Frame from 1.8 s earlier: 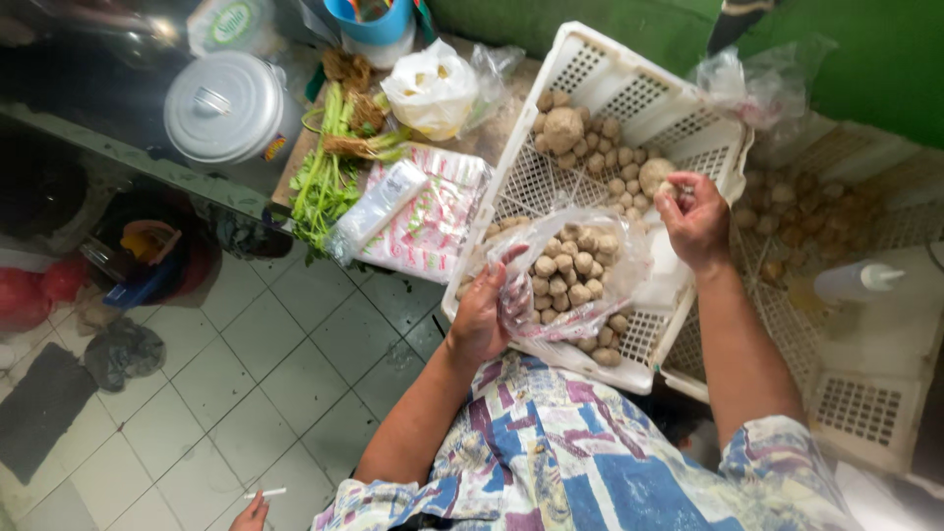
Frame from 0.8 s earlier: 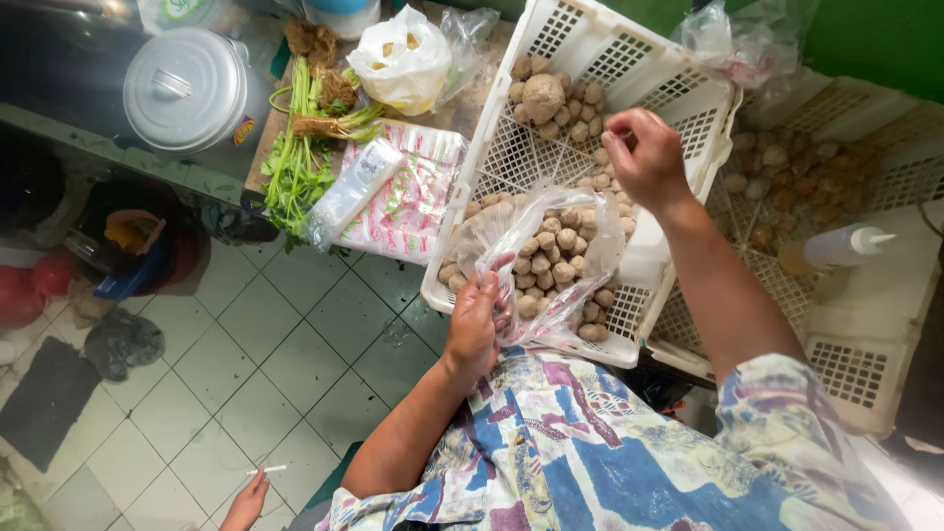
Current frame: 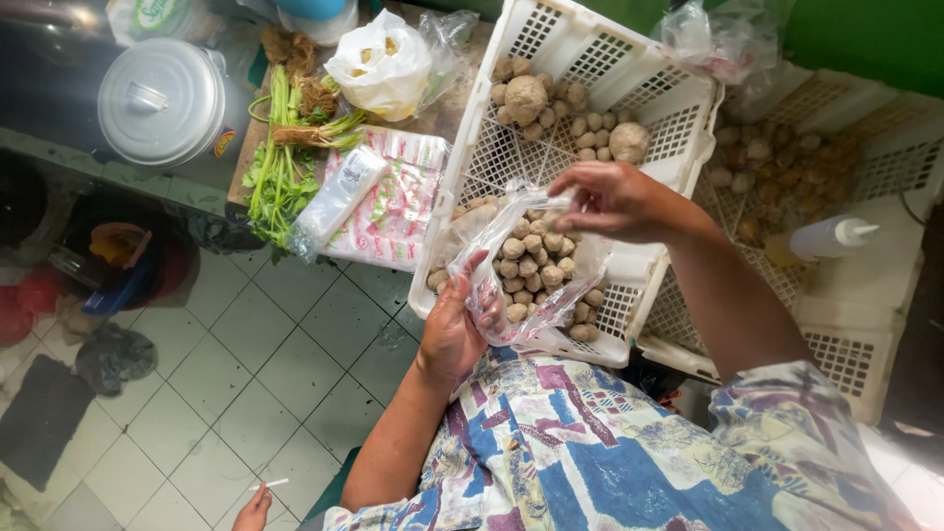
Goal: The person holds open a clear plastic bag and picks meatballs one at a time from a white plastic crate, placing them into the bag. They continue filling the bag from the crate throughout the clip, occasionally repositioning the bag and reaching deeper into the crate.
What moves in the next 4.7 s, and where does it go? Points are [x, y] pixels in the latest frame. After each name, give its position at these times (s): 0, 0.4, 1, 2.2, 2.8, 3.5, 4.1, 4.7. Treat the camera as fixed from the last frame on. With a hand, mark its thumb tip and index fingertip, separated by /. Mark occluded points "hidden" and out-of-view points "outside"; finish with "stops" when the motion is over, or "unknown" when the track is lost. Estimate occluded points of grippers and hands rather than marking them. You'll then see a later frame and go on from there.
right hand: [564, 203]/[558, 190] [571, 151]/[563, 135] [571, 199]/[558, 174] [568, 158]/[564, 155] [581, 165]/[580, 148] [571, 176]/[566, 168] [592, 169]/[589, 158] [589, 188]/[576, 161]

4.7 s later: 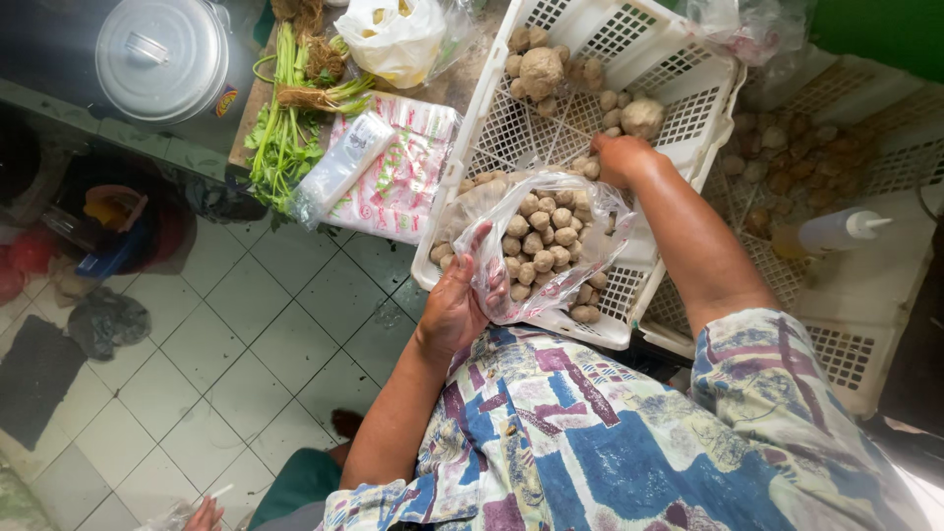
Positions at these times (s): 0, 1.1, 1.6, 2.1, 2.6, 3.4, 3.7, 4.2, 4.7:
left hand: [463, 253]/[491, 226] [476, 251]/[501, 220] [489, 268]/[516, 278] [480, 264]/[512, 255] [472, 256]/[499, 240] [466, 253]/[494, 234] [466, 253]/[494, 232] [456, 257]/[480, 231] [446, 255]/[472, 229]
right hand: [598, 169]/[587, 141] [592, 126]/[591, 108] [554, 159]/[560, 129] [589, 170]/[565, 152] [596, 202]/[582, 195] [591, 169]/[581, 141] [579, 171]/[582, 150] [566, 222]/[534, 198] [572, 144]/[560, 129]

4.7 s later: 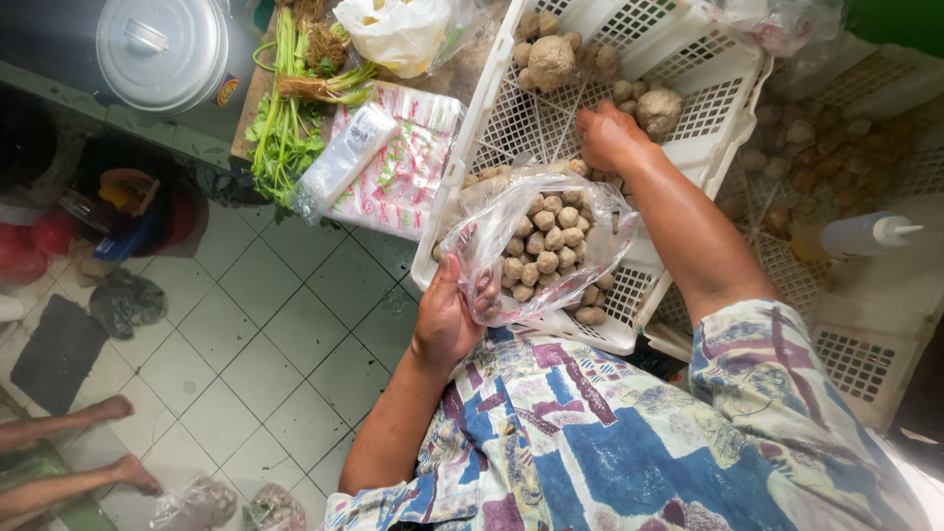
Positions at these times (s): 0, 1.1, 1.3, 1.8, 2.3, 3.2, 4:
clear plastic bag of meatballs: [544, 243] [544, 243] [547, 247] [543, 248] [542, 248] [549, 241] [525, 271]
left hand: [448, 255]/[475, 227] [453, 251]/[481, 221] [456, 252]/[485, 223] [449, 258]/[478, 225] [452, 258]/[478, 226] [482, 247]/[503, 246] [431, 262]/[461, 259]
right hand: [583, 136]/[571, 120] [599, 162]/[594, 136] [612, 119]/[614, 101] [605, 129]/[599, 121] [602, 163]/[605, 154] [826, 174]/[832, 172] [586, 299]/[584, 287]

